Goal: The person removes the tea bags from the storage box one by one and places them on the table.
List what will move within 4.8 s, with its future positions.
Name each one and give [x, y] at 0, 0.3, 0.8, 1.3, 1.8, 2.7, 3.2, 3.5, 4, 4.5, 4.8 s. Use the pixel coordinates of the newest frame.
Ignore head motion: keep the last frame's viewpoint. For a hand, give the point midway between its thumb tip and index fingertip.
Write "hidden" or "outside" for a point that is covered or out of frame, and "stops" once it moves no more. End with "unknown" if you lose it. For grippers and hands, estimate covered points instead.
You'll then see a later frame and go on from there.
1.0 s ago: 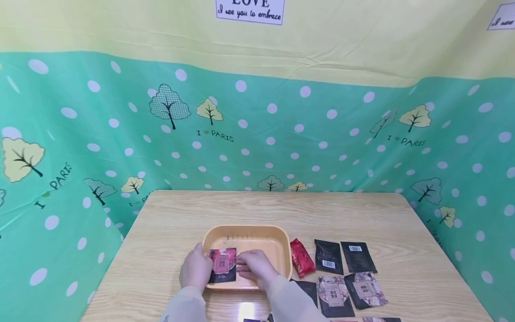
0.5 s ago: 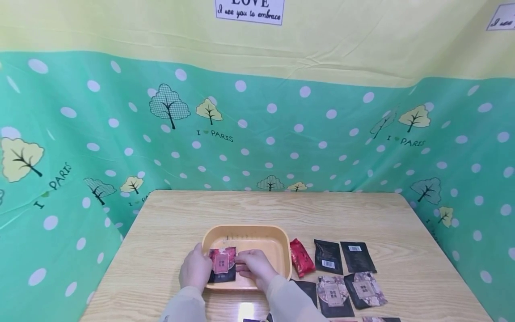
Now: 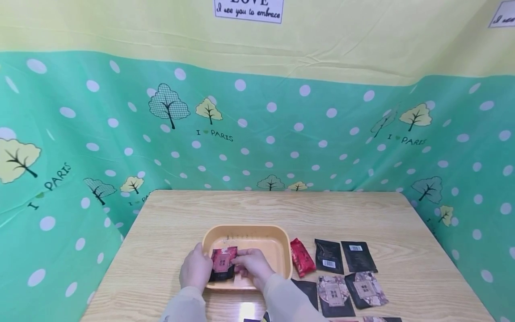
red and black tea bag with pink label: [224, 263] [222, 261] [225, 258] [230, 251] [243, 244] [264, 254] [270, 273] [271, 286] [268, 306] [270, 302] [268, 300]
orange plastic storage box: [247, 257] [247, 257] [247, 256] [246, 257] [245, 257] [233, 253] [233, 251] stops
left hand: [199, 253] [199, 252] [199, 252] [199, 251] [198, 251] [186, 249] [186, 248] [185, 247] [185, 244] stops
right hand: [229, 261] [227, 263] [228, 262] [235, 254] [250, 249] [273, 259] [279, 280] [280, 293] [280, 315] [279, 309] [277, 307]

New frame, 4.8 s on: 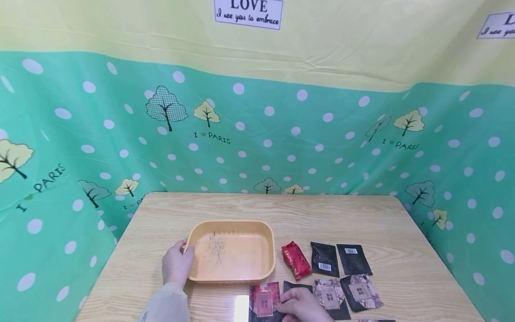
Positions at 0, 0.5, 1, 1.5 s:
right hand: [274, 310] [271, 308] [271, 310] [278, 296]

